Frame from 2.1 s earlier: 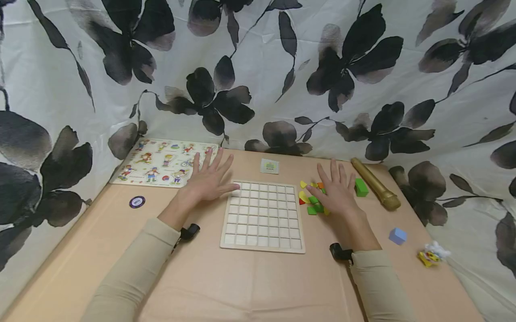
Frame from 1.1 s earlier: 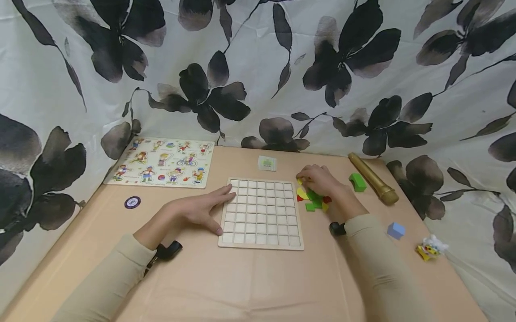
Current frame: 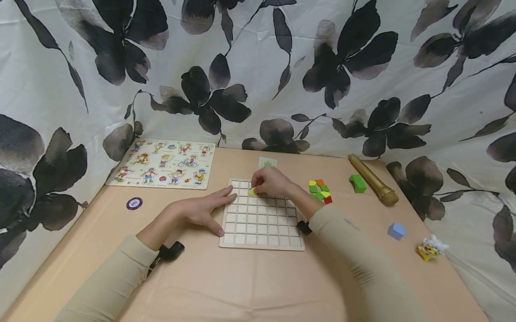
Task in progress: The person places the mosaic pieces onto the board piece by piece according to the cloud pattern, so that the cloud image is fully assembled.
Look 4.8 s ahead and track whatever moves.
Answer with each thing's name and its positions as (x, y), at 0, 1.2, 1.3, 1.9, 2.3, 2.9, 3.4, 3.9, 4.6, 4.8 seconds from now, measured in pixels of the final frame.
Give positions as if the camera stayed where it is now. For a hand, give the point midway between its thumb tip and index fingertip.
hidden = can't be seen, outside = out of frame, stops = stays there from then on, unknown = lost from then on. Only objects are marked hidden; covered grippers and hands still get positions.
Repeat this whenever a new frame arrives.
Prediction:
orange square mosaic piece: (320, 182) hidden hidden (321, 181) (316, 173) (269, 184) (262, 193) stops
right hand: (252, 191) (303, 169) (309, 172) (317, 182) (311, 171) (268, 185) (261, 195) (272, 180) (307, 181) (307, 181)

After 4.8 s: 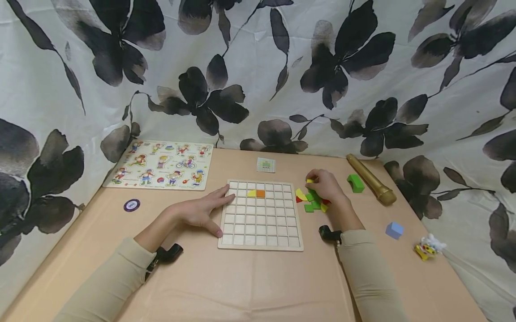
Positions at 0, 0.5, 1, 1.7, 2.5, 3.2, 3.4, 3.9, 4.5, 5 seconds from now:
yellow mosaic piece: (310, 181) (301, 182) (276, 188) (268, 193) stops
yellow mosaic piece: (299, 192) (299, 192) (299, 192) (299, 192) (299, 192) (299, 192) (299, 191) (282, 182) (243, 199) (241, 200)
right hand: (306, 182) (299, 181) (275, 187) (265, 193) (294, 178) (297, 193) (298, 193) (279, 183) (240, 202) (239, 203)

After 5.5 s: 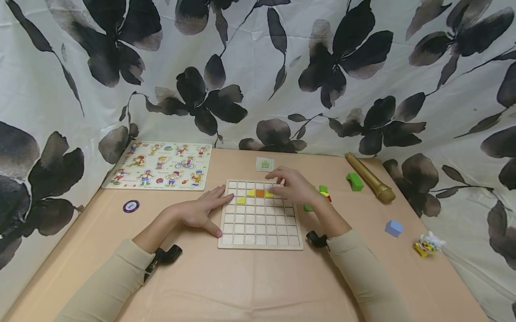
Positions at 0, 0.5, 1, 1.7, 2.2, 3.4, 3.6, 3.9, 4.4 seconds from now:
green square mosaic piece: (311, 188) (310, 188) (309, 187) (267, 186) (249, 200) stops
right hand: (265, 185) (304, 182) (307, 185) (266, 188) (248, 202) (295, 182) (303, 189) (305, 197) (305, 192)

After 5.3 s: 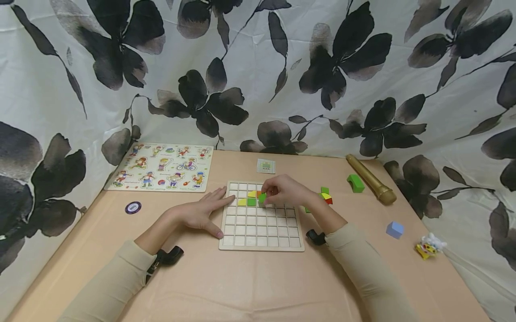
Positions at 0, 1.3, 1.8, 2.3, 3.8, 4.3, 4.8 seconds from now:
green square mosaic piece: (325, 191) hidden (324, 190) (323, 188) (270, 203) stops
right hand: (263, 200) (285, 182) (320, 187) (320, 185) (270, 203) (297, 182) (322, 193)

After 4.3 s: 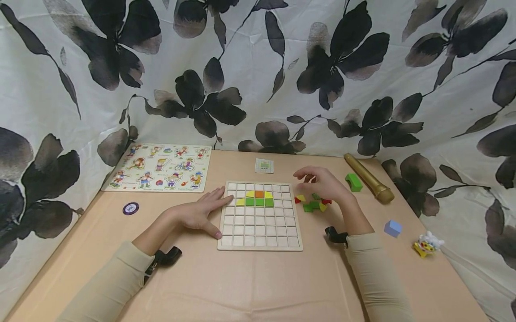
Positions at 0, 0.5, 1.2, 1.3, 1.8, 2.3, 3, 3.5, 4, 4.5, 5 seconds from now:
yellow mosaic piece: (324, 195) (324, 195) (322, 189) (318, 186) (293, 187) (279, 202) stops
yellow mosaic piece: (301, 198) (301, 198) (301, 198) (301, 198) (301, 198) hidden hidden (300, 197) (301, 196) (286, 183) (247, 199)
right hand: (295, 181) (320, 192) (321, 189) (318, 185) (293, 187) (277, 203) (280, 196) (297, 196) (299, 200) (284, 184) (246, 200)

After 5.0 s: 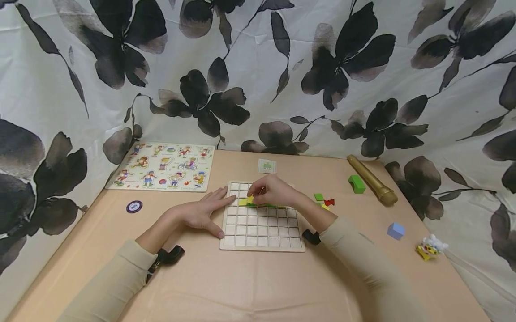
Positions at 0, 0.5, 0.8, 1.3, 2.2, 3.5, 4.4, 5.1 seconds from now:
yellow mosaic piece: (250, 199) (243, 208) stops
green square mosaic piece: (318, 197) (318, 197) (318, 197) (318, 197) (318, 197) (305, 186) (256, 205) (253, 210)
right hand: (249, 200) (242, 212) (241, 213) (254, 195) (311, 187) (304, 186) (255, 207) (251, 214)

